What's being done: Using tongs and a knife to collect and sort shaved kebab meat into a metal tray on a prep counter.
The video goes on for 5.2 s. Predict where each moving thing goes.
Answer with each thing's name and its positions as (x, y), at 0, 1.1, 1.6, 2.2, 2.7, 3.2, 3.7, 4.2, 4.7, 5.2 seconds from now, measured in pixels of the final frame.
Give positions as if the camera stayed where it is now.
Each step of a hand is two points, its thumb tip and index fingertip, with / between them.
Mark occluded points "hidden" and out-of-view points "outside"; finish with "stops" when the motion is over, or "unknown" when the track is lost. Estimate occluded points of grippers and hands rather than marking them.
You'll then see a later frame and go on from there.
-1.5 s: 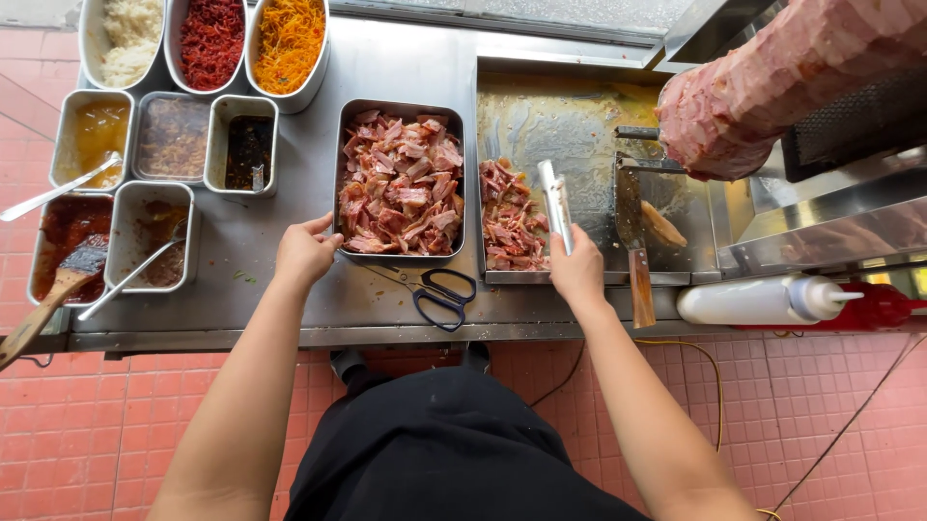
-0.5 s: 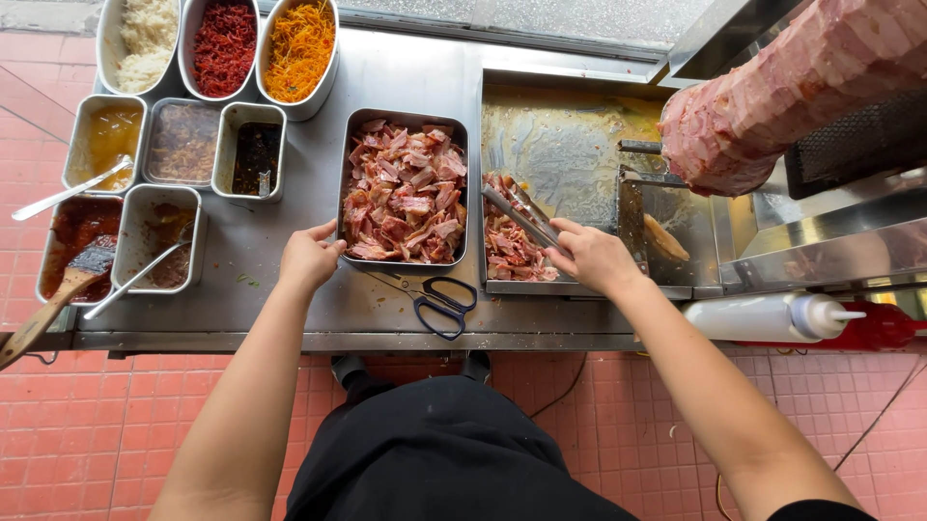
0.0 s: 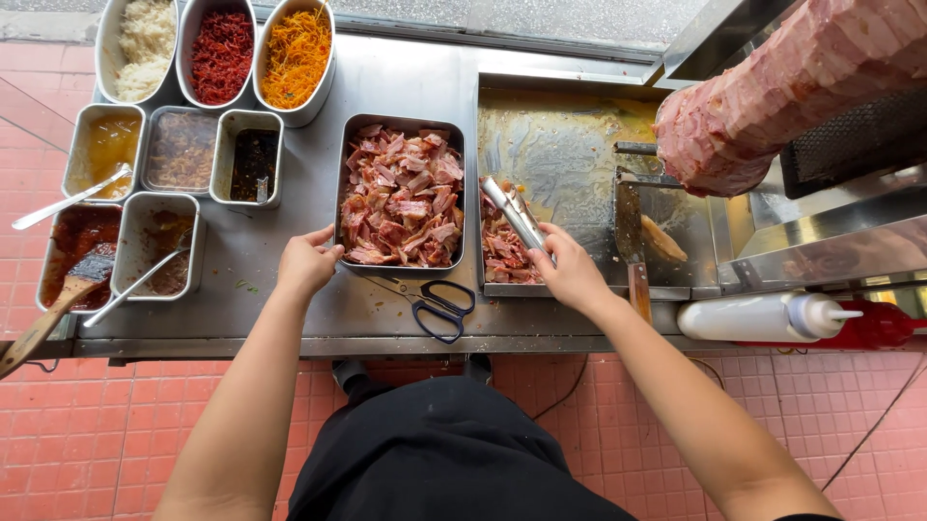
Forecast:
metal tongs: (514, 214) (501, 223) (468, 211) (365, 220) (508, 238) (549, 274) (524, 279) (524, 276) (551, 266) (425, 210)
right hand: (532, 255)/(543, 259) (512, 261)/(519, 228) (479, 253)/(493, 221) (382, 261)/(389, 226) (514, 277)/(537, 255) (572, 307)/(578, 306) (530, 315)/(545, 312) (531, 306)/(543, 278) (556, 302)/(574, 279) (438, 244)/(447, 217)

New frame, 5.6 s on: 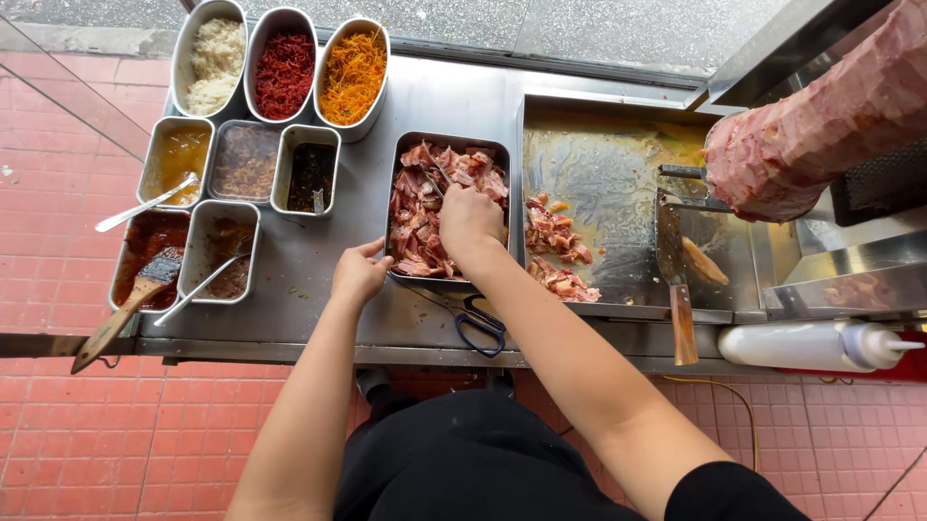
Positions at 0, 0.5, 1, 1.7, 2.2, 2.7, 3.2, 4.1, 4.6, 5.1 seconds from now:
metal tongs: (437, 174) (439, 168) (453, 196) (596, 252) (581, 256) (559, 223) (586, 206) (602, 271) (676, 279) (617, 279)
small pile of shaved meat: (555, 249) (555, 249) (555, 249) (555, 249) (555, 249) (555, 246) (572, 271) stops
right hand: (457, 208)/(459, 204) (460, 199)/(461, 189) (463, 234)/(471, 218) (589, 283)/(603, 266) (582, 286)/(599, 272) (569, 252)/(572, 233) (589, 234)/(603, 212) (613, 304)/(619, 284) (730, 274)/(704, 263) (659, 292)/(633, 261)

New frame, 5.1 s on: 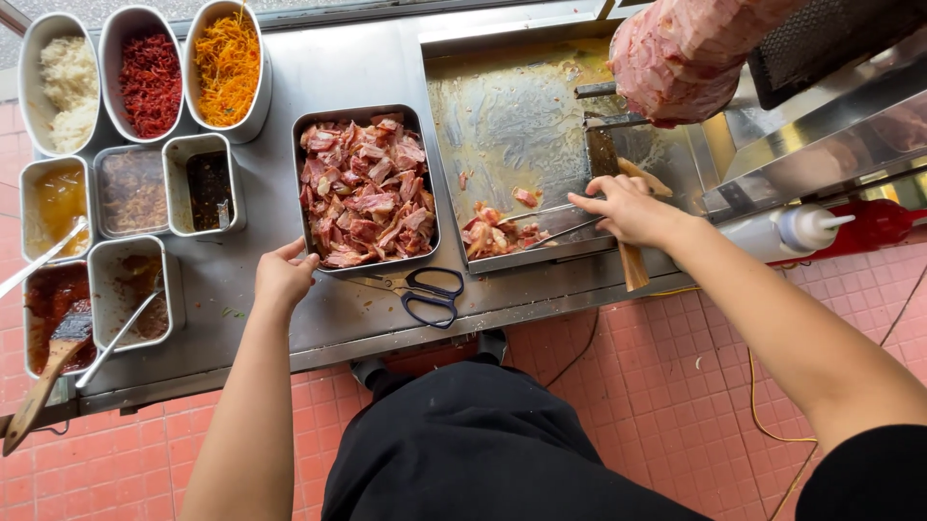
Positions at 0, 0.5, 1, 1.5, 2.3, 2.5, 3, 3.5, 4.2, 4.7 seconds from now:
metal tongs: (556, 223) (518, 224) (537, 220) (445, 181) (400, 154) (409, 134) (418, 143) (381, 146) (501, 199) (509, 191)
small pile of shaved meat: (497, 234) (491, 230) (483, 215) (493, 232) stops
right hand: (601, 225)/(567, 201) (558, 230)/(530, 205) (567, 241)/(553, 218) (482, 212)/(471, 182) (433, 188)/(428, 167) (431, 179)/(437, 149) (441, 172)/(441, 155) (409, 181)/(405, 154) (539, 213)/(532, 194) (547, 207)/(539, 186)

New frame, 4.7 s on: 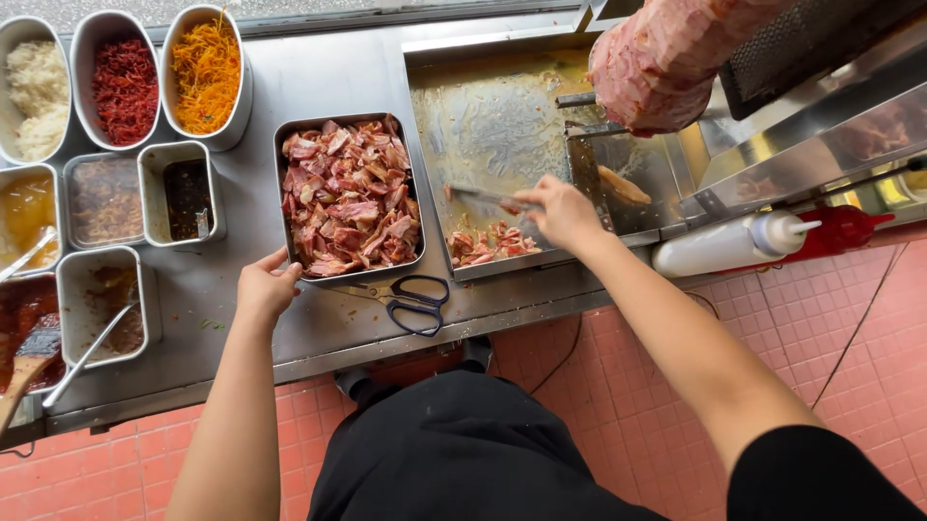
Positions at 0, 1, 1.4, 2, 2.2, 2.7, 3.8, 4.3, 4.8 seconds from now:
metal tongs: (491, 198) (559, 219) (595, 231) (565, 218) (532, 206) (520, 226) (485, 238) (480, 220) (392, 242)
small pile of shaved meat: (490, 243) (490, 243) (490, 243) (490, 243) (490, 243) (472, 244) stops
right hand: (528, 213)/(520, 194) (587, 238)/(577, 220) (636, 229)/(616, 215) (599, 232)/(580, 200) (575, 228)/(563, 201) (567, 226)/(534, 211) (538, 236)/(506, 228) (534, 227)/(499, 211) (456, 265)/(425, 229)

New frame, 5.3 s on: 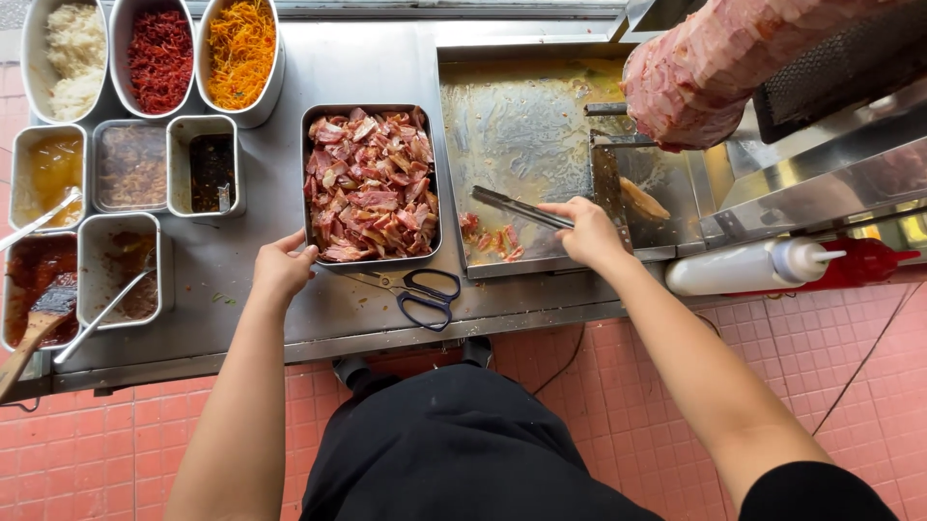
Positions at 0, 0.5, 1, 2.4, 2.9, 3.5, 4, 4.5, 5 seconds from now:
metal tongs: (523, 208) (543, 223) (533, 251) (541, 236) (509, 243) (491, 210) (377, 242) (540, 212) (529, 225)
small pile of shaved meat: (491, 239) (491, 239) (485, 253) (474, 252) (471, 248) (431, 211) hidden hidden hidden
right hand: (562, 236)/(540, 210) (590, 244)/(561, 224) (581, 267)/(555, 243) (590, 240)/(563, 231) (557, 247)/(526, 238) (543, 228)/(512, 204) (454, 240)/(413, 223) (579, 235)/(558, 208) (571, 244)/(546, 222)

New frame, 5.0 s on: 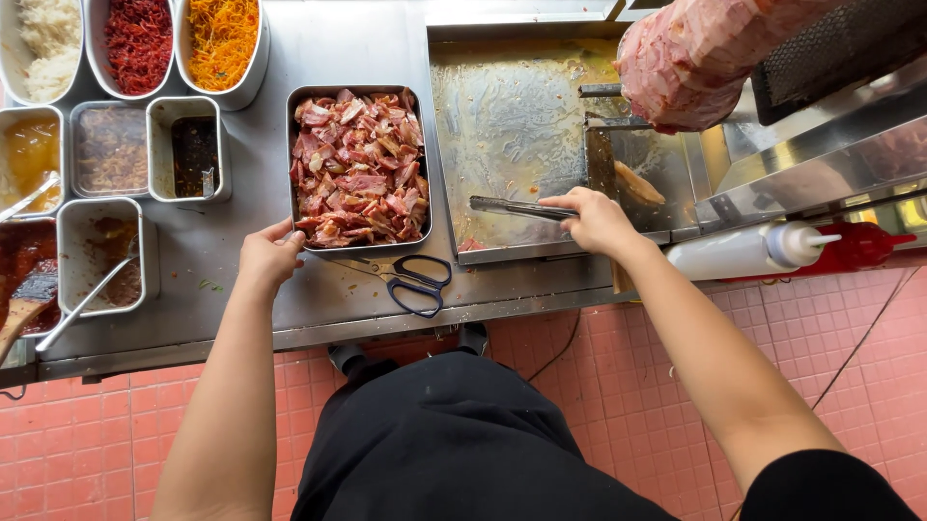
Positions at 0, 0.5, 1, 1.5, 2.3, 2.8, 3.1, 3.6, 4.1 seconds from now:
metal tongs: (521, 208) (553, 231) (506, 235) (470, 191) (573, 194) (571, 202) (502, 195) (380, 233) (398, 208)
left hand: (305, 234)/(299, 219) (304, 235)/(298, 221) (305, 235)/(294, 222) (306, 235)/(297, 220) (302, 236)/(295, 219) (297, 236)/(290, 220) (299, 242)/(294, 226) (301, 243)/(294, 225) (297, 239)/(300, 240)
right hand: (563, 228)/(539, 206) (602, 231)/(571, 221) (550, 239)/(521, 229) (522, 217)/(493, 188) (614, 222)/(597, 193) (617, 227)/(594, 203) (537, 232)/(523, 199) (411, 279)/(417, 236) (413, 264)/(427, 225)

